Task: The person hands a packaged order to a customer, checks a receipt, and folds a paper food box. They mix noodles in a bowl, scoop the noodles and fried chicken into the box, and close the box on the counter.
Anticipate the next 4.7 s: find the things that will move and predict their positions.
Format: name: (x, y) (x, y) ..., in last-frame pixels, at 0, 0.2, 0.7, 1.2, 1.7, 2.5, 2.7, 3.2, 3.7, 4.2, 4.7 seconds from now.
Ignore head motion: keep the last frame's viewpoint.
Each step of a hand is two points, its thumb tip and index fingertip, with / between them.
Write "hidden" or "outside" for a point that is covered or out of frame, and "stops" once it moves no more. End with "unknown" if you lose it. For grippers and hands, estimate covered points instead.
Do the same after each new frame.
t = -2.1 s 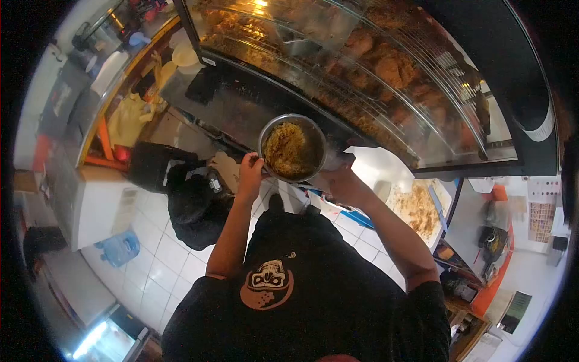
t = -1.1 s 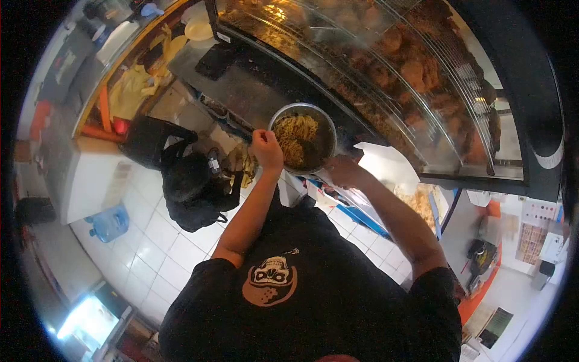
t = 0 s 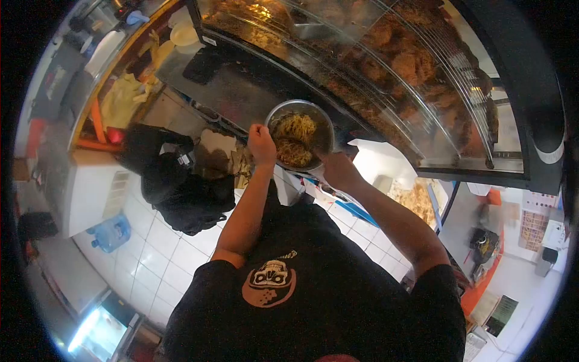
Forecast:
plastic serving spoon: (308, 148) (317, 149) (305, 127) (314, 145) (322, 151) (305, 133) (310, 151) (316, 152) (310, 137) (311, 154) (306, 136)
right hand: (322, 173)/(322, 162) (328, 171)/(330, 162) (317, 147)/(316, 140) (330, 176)/(328, 152) (330, 174)/(333, 169) (313, 161)/(315, 154) (314, 177)/(319, 169) (319, 175)/(324, 165) (325, 160)/(315, 146) (313, 179)/(316, 169) (307, 159)/(305, 151)

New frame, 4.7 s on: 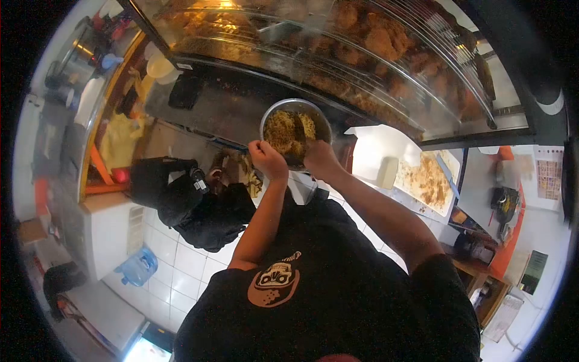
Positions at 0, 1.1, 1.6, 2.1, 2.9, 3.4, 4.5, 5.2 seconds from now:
steel mixing bowl: (296, 134) (298, 134) (303, 140) (302, 141) (308, 146) (312, 145) stops
plastic serving spoon: (300, 136) (323, 145) (351, 135) (375, 138) (367, 170) (420, 178) (384, 160) (382, 167)
portion of noodles: (288, 131) (298, 127) (320, 110) (332, 98) (335, 142) (405, 148) (366, 159) (365, 157)
left hand: (261, 141)/(264, 143) (262, 144)/(264, 145) (269, 149)/(270, 150) (268, 152)/(269, 153) (282, 168)/(282, 168) stops
right hand: (307, 159)/(303, 151) (335, 158)/(337, 162) (368, 162)/(350, 140) (394, 166)/(375, 137) (378, 190)/(367, 171) (427, 196)/(420, 181) (388, 186)/(389, 172) (384, 185)/(386, 175)

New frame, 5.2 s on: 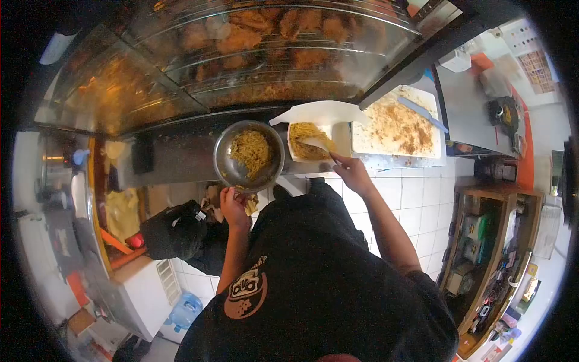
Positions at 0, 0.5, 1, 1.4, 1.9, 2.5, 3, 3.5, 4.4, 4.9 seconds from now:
plastic serving spoon: (323, 147) (326, 143) (317, 138) (265, 177) (260, 167) (248, 171) (255, 181) (260, 177) (269, 151) (324, 141)
left hand: (230, 188)/(231, 187) (231, 188)/(232, 188) (233, 189)/(234, 188) (233, 190)/(234, 189) (234, 191)/(234, 189) (236, 193)/(236, 192) (243, 193)/(243, 194) (243, 191)/(243, 194) (235, 191)/(235, 191) (234, 190)/(234, 190)
right hand: (332, 165)/(332, 153) (337, 166)/(336, 153) (331, 167)/(329, 149) (280, 190)/(270, 177) (278, 178)/(268, 164) (272, 175)/(261, 171) (276, 200)/(269, 185) (277, 192)/(271, 188) (291, 171)/(283, 163) (336, 171)/(337, 157)

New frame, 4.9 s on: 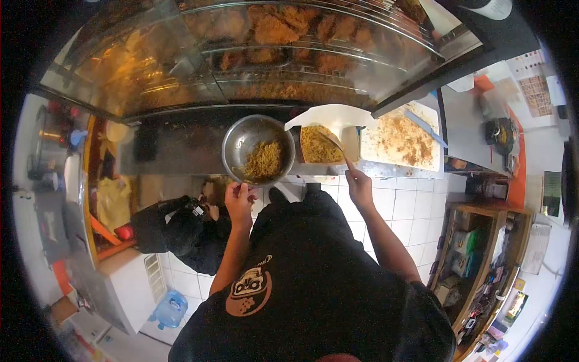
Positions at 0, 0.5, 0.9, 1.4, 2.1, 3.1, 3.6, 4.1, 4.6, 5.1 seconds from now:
steel mixing bowl: (258, 150) (258, 150) (251, 151) (221, 148) stops
plastic serving spoon: (337, 145) (331, 145) (260, 165) (237, 157) stops
sliding glass door: (136, 68) (136, 68) (136, 68) (136, 68) (136, 68) (136, 68) (136, 68) (136, 68) (99, 87) (100, 107)
left hand: (244, 185)/(244, 184) (242, 185)/(241, 183) (234, 183)/(232, 182) (220, 185)/(220, 183) (228, 192)/(228, 186) (425, 177)/(430, 170) (400, 182)/(407, 171) (379, 208)/(384, 201) (114, 81)/(101, 96) (116, 103)/(114, 94)
right hand: (348, 174)/(349, 160) (341, 176)/(336, 164) (275, 176)/(274, 160) (293, 172)/(295, 157) (400, 130)/(399, 126) (450, 151)/(430, 139) (435, 137)/(402, 125) (406, 138)/(371, 116) (288, 114)/(270, 87) (111, 155)/(135, 104)

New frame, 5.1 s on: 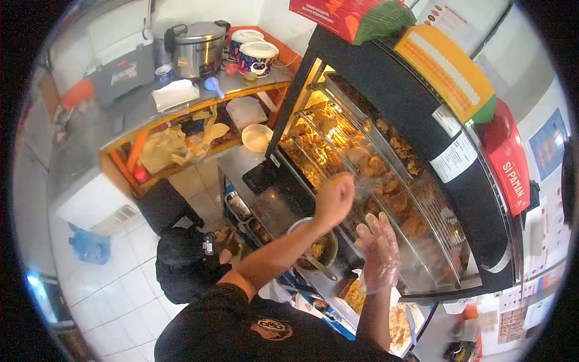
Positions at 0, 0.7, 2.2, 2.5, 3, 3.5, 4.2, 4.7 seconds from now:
metal tray of fried chicken bites: (344, 95) (346, 95) (317, 114) (315, 114) (322, 119) (326, 115) (347, 115) (343, 107)
handful of fried chicken bites: hidden hidden (333, 100) (335, 101) (328, 97) (383, 155) (380, 280) (376, 298)
sliding glass door: (385, 204) (386, 218) stops
left hand: (354, 185)/(351, 174) (345, 97)/(344, 102) (295, 135)/(291, 135) (292, 133)/(287, 133) (296, 133)/(290, 133) (301, 133)/(296, 135) (304, 116)/(312, 112) (293, 113)/(295, 112)
right hand: (385, 237)/(383, 219) (389, 266)/(387, 251) (325, 112)/(334, 99) (328, 114)/(333, 109) (316, 105)/(323, 85) (387, 139)/(375, 120) (381, 276)/(378, 271) (375, 290)/(375, 290)

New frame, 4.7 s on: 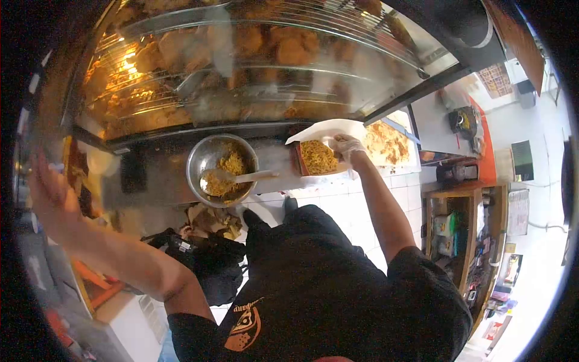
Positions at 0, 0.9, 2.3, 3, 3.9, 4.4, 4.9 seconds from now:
metal tray of fried chicken bites: (59, 77) (57, 100) (73, 54) hidden hidden hidden hidden
small paper receipt: hidden hidden hidden hidden hidden (107, 87) (306, 149)
left hand: (36, 173)/(41, 160) (44, 176)/(47, 167) (48, 85)/(53, 78) (300, 161)/(300, 139) unknown
right hand: (329, 140)/(330, 139) (316, 101)/(298, 97) (348, 156)/(348, 153) (345, 190)/(305, 168) (395, 133)/(398, 131) (374, 143)/(377, 134) (318, 163)/(316, 155)

